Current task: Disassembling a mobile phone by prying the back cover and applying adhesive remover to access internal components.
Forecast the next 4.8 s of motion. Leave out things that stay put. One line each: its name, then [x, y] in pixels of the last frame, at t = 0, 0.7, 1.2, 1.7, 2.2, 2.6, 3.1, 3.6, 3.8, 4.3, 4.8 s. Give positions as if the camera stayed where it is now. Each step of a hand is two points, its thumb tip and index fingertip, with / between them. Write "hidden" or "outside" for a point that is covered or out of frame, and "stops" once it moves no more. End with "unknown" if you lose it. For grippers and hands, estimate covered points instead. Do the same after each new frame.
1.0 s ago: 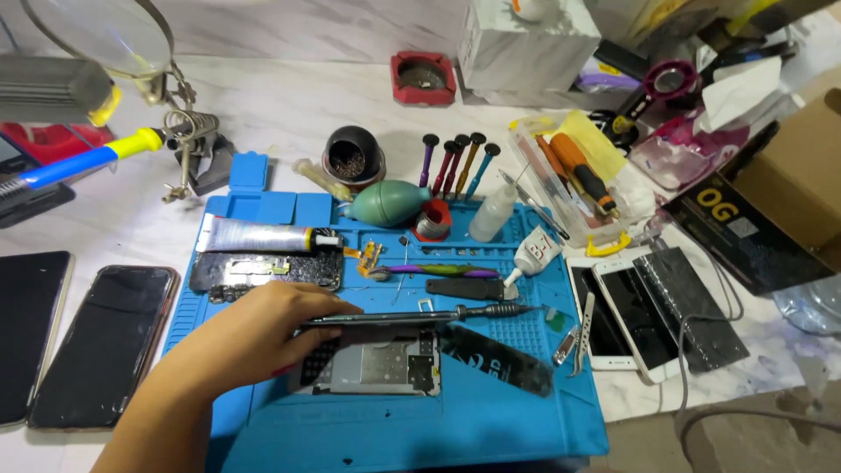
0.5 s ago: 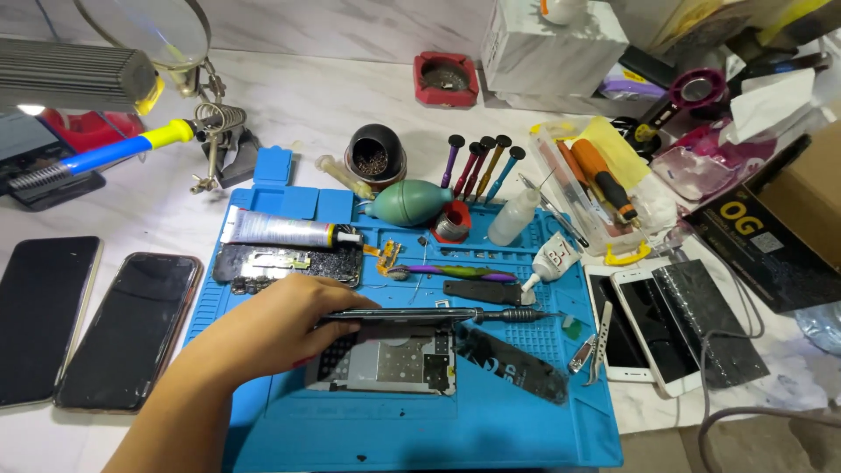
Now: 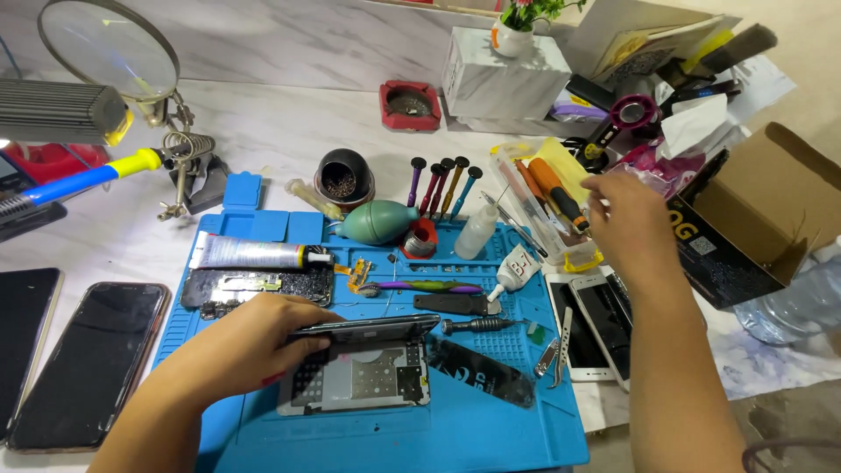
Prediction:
opened phone body with exposed battery: [365, 330] [363, 332] [357, 322] [350, 310] [346, 310] [348, 312] [349, 313] [350, 308] [347, 305] [343, 295] [346, 292]
small silver nail clipper: [547, 357] [547, 357] [547, 357] [546, 346] [433, 315] [433, 320] [431, 318] [440, 316] [417, 341] [343, 346] [341, 346]
left hand: [325, 342]/[343, 322] [319, 343]/[335, 333] [313, 338]/[315, 336] [311, 328]/[318, 312] [308, 327]/[315, 320] [311, 329]/[314, 328] [312, 331]/[322, 325] [312, 327]/[321, 324] [313, 323]/[313, 325] [310, 316]/[324, 305] [315, 314]/[327, 307]
right hand: [596, 203]/[583, 184] [542, 187]/[533, 194] [558, 359]/[534, 337] [543, 354]/[544, 355] [446, 326]/[446, 322] [437, 337]/[442, 320] [434, 333]/[450, 326] [445, 333]/[468, 335] [427, 358]/[452, 355] [348, 368]/[379, 367] [342, 362]/[380, 371]

